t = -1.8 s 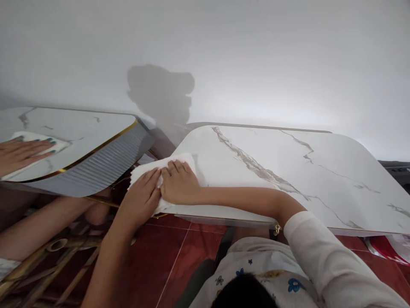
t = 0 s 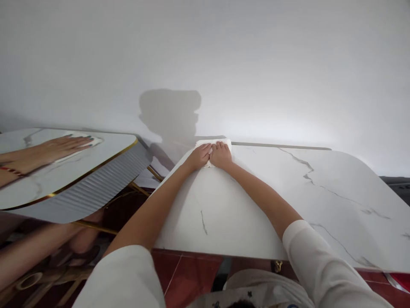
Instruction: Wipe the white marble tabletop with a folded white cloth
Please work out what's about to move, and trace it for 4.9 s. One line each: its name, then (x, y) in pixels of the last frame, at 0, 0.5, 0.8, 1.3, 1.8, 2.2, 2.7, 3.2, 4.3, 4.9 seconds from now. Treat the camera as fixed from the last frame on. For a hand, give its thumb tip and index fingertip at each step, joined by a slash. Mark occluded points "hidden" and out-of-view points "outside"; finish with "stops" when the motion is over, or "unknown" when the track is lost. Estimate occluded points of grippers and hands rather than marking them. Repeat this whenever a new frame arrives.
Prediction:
folded white cloth: (213, 151) (187, 187) (187, 215) (218, 182) (225, 153) (228, 146) (226, 157) (209, 200) (241, 150) (242, 151)
left hand: (209, 153)/(215, 146) (183, 192)/(191, 176) (186, 218)/(190, 197) (218, 186)/(219, 173) (224, 155)/(227, 149) (227, 147)/(232, 144) (222, 159)/(227, 152) (209, 204)/(210, 188) (242, 150)/(244, 146) (242, 151)/(245, 147)
right hand: (211, 152)/(214, 144) (186, 189)/(189, 175) (188, 216)/(188, 199) (221, 182)/(217, 173) (227, 153)/(225, 147) (229, 145)/(229, 142) (225, 157)/(226, 150) (212, 201)/(212, 186) (244, 148)/(242, 143) (244, 150)/(242, 144)

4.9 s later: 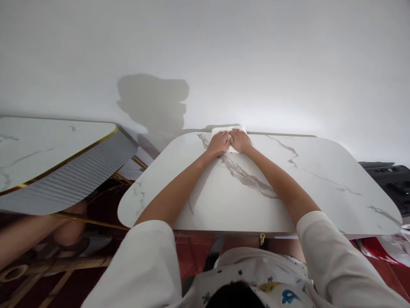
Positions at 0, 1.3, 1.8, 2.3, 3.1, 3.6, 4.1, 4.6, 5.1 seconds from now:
folded white cloth: (229, 139) (236, 163) (236, 138) (237, 138) (228, 189) (246, 170) (247, 141) (246, 137) (240, 161)
left hand: (229, 139)/(232, 135) (237, 166)/(237, 156) (236, 140)/(238, 135) (236, 139)/(239, 134) (230, 197)/(230, 178) (249, 175)/(250, 161) (246, 142)/(250, 136) (245, 139)/(249, 134) (238, 163)/(242, 152)
right hand: (231, 138)/(230, 132) (241, 164)/(237, 153) (239, 138)/(236, 132) (240, 137)/(238, 131) (232, 192)/(228, 176) (250, 172)/(246, 159) (249, 139)/(248, 134) (248, 137)/(248, 131) (240, 161)/(241, 150)

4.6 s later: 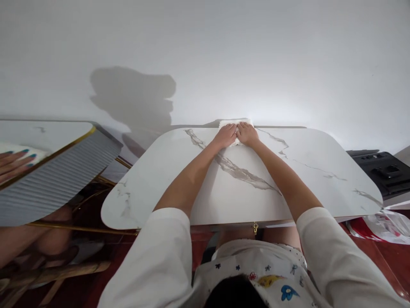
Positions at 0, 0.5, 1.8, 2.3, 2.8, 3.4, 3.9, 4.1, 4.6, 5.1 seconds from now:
folded white cloth: (236, 131) (230, 155) (246, 138) (246, 130) (240, 155) (259, 175) (254, 140) (251, 131) (252, 131) (251, 160)
left hand: (234, 133)/(238, 127) (227, 157)/(231, 146) (247, 140)/(249, 133) (246, 133)/(248, 127) (240, 159)/(241, 148) (261, 181)/(262, 166) (257, 143)/(257, 136) (254, 134)/(255, 131) (252, 134)/(254, 129) (251, 165)/(252, 153)
right hand: (238, 130)/(237, 124) (229, 155)/(231, 144) (249, 138)/(247, 131) (249, 130)/(247, 124) (243, 156)/(242, 146) (264, 178)/(259, 163) (259, 141)/(255, 133) (256, 133)/(253, 126) (256, 132)/(253, 125) (255, 163)/(252, 151)

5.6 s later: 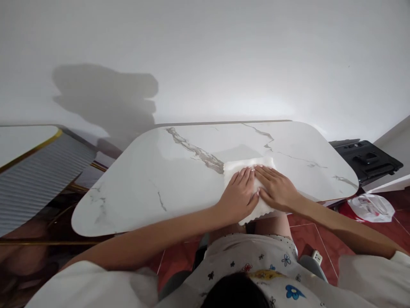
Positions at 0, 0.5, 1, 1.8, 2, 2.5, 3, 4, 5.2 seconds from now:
folded white cloth: (252, 187) (253, 143) (243, 126) (249, 169) (259, 185) (275, 155) (261, 129) (259, 159) (273, 127)
left hand: (258, 191)/(255, 172) (256, 146)/(256, 134) (242, 124)/(245, 123) (246, 175)/(249, 158) (255, 191)/(261, 168) (275, 158)/(277, 147) (261, 129)/(264, 124) (257, 164)/(259, 151) (272, 124)/(274, 123)
right hand: (259, 188)/(250, 170) (258, 141)/(254, 132) (246, 124)/(246, 118) (251, 174)/(248, 157) (263, 187)/(257, 168) (280, 156)/(275, 145) (263, 129)/(261, 122) (262, 163)/(259, 150) (275, 127)/(272, 121)

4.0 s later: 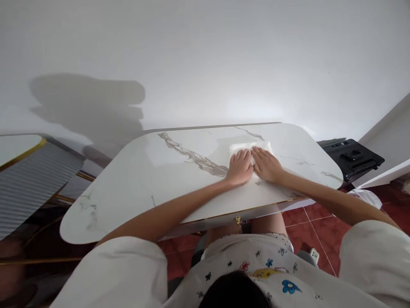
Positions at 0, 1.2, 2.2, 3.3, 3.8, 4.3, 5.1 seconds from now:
folded white cloth: (251, 159) (264, 129) (267, 161) (276, 137) (271, 126) (275, 140) (308, 167)
left hand: (250, 164)/(252, 152) (264, 126)/(265, 125) (267, 162)/(267, 150) (278, 134)/(278, 129) (273, 126)/(273, 121) (278, 140)/(279, 133) (313, 166)/(308, 155)
right hand: (255, 163)/(251, 151) (266, 129)/(263, 123) (271, 161)/(266, 149) (280, 135)/(275, 128) (275, 126)/(272, 120) (280, 140)/(276, 132) (313, 165)/(304, 154)

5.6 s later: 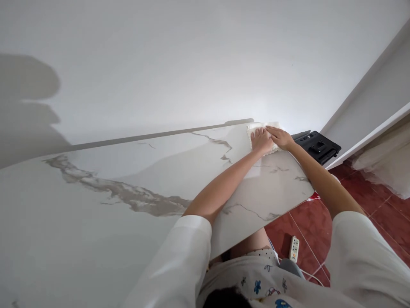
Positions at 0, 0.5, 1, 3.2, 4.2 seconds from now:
folded white cloth: (265, 138) (254, 126) (278, 144) (178, 174) (48, 176)
left hand: (269, 136)/(267, 129) (260, 126)/(259, 120) (282, 145)/(281, 136) (171, 175)/(177, 166) (18, 171)/(43, 156)
right hand: (270, 136)/(264, 129) (261, 125)/(256, 119) (284, 143)/(277, 135) (203, 236)/(156, 227) (32, 172)/(45, 154)

